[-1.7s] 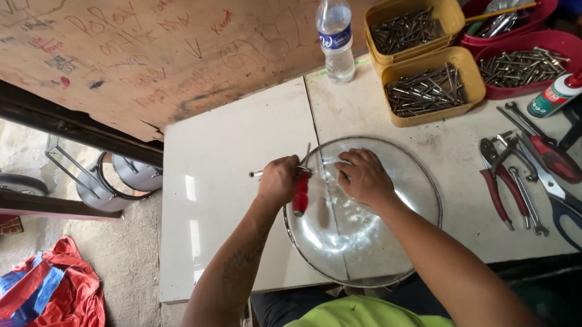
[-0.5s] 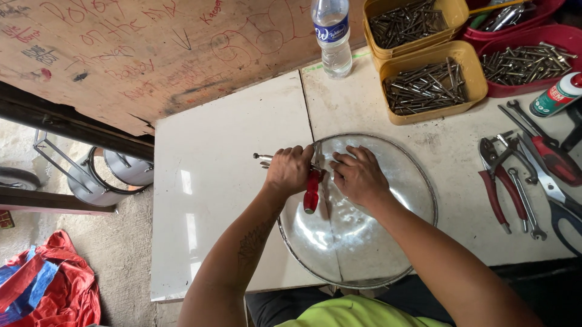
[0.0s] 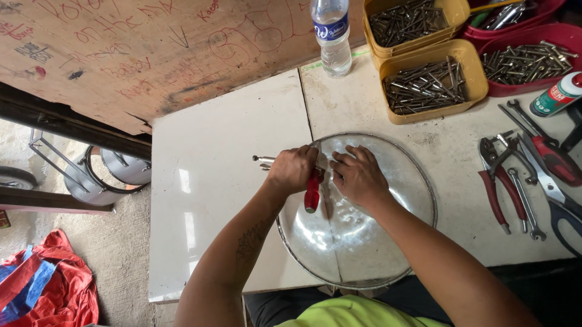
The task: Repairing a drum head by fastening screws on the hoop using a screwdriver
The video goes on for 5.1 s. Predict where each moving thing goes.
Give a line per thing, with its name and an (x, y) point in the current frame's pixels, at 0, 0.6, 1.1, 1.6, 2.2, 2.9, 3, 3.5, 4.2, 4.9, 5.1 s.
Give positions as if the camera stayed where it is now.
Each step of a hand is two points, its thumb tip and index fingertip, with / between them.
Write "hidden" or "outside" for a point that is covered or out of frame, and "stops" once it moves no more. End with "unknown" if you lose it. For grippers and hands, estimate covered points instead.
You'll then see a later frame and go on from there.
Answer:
red-handled screwdriver clamped in locking pliers: (307, 174) (305, 171) (302, 170) (302, 169) (302, 167) (303, 162) stops

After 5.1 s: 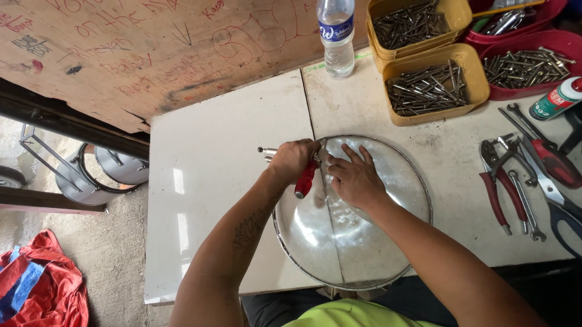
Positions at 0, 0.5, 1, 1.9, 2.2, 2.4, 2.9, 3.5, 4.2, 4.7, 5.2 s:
red-handled screwdriver clamped in locking pliers: (306, 163) (308, 167) (308, 163) (309, 164) (299, 167) (294, 171) (296, 172) (298, 169) (300, 174) stops
left hand: (311, 164)/(314, 155) (314, 166)/(318, 158) (314, 161)/(314, 155) (318, 164)/(317, 157) (306, 168)/(308, 160) (301, 170)/(300, 163) (301, 172)/(304, 166) (303, 170)/(306, 163) (306, 173)/(310, 164) (307, 168)/(309, 160) (312, 171)/(311, 164)

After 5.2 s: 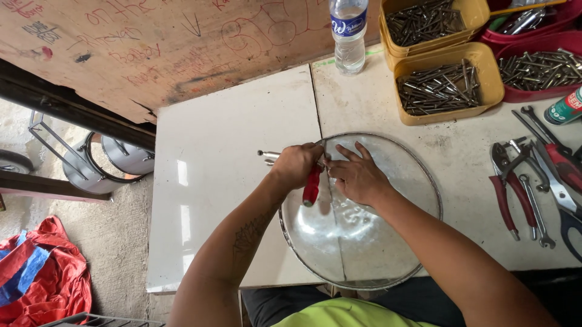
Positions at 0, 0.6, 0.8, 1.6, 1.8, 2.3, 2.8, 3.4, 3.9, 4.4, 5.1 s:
red-handled screwdriver clamped in locking pliers: (309, 168) (311, 170) (311, 169) (313, 167) (312, 168) (314, 168) (316, 165) (317, 165) (318, 167) stops
left hand: (318, 168)/(317, 161) (317, 166)/(320, 161) (317, 166)/(323, 160) (318, 164)/(320, 159) (320, 165)/(322, 160) (320, 164)/(323, 160) (322, 162)/(323, 158) (323, 162)/(323, 156) (326, 163)/(328, 159) stops

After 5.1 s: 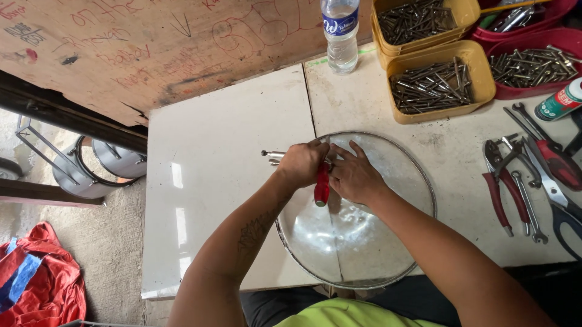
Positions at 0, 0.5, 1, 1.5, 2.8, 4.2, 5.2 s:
red-handled screwdriver clamped in locking pliers: (316, 168) (316, 167) (317, 165) (290, 164) (223, 221) (232, 214) (223, 210)
left hand: (323, 163)/(323, 158) (322, 163)/(324, 158) (323, 163)/(325, 158) (301, 164)/(300, 154) (216, 206)/(216, 187) (230, 188)/(227, 190) (221, 187)/(218, 187)
right hand: (328, 177)/(333, 180) (328, 176)/(333, 180) (330, 176)/(334, 179) (333, 172)/(328, 170) (356, 200)/(352, 185) stops

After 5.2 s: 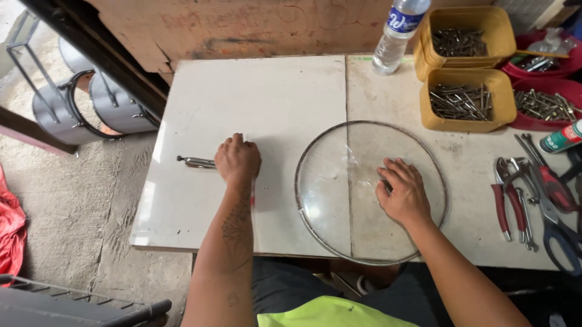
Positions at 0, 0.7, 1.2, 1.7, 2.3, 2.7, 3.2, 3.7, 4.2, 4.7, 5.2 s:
right hand: (380, 184)/(378, 171) (380, 183)/(379, 170) (380, 183)/(379, 170) (381, 183)/(379, 171) (380, 183)/(380, 166) (381, 184)/(388, 159) (380, 183)/(380, 173) (381, 183)/(380, 174) (381, 184)/(391, 157) (380, 183)/(386, 160) (381, 183)/(380, 169)

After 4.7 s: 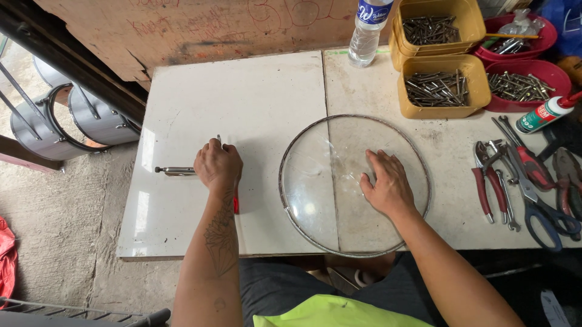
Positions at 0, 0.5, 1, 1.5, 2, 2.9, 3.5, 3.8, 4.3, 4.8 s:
red-handled screwdriver clamped in locking pliers: (226, 175) (225, 175) (226, 176) (210, 181) (201, 195) (304, 131) (331, 132) stops
left hand: (226, 148)/(222, 152) (226, 148)/(222, 152) (226, 149)/(222, 152) (212, 173)/(213, 155) (203, 200)/(207, 177) (318, 139)/(315, 128) (344, 129)/(338, 130) (345, 131)/(339, 128) (341, 134)/(338, 128) (339, 133)/(341, 126)
right hand: (363, 177)/(367, 153) (364, 176)/(362, 162) (364, 176)/(361, 165) (362, 177)/(361, 165) (364, 176)/(362, 163) (358, 164)/(361, 152) (359, 160)/(361, 146) (359, 161)/(361, 146) (360, 158)/(354, 144) (361, 159)/(350, 147)

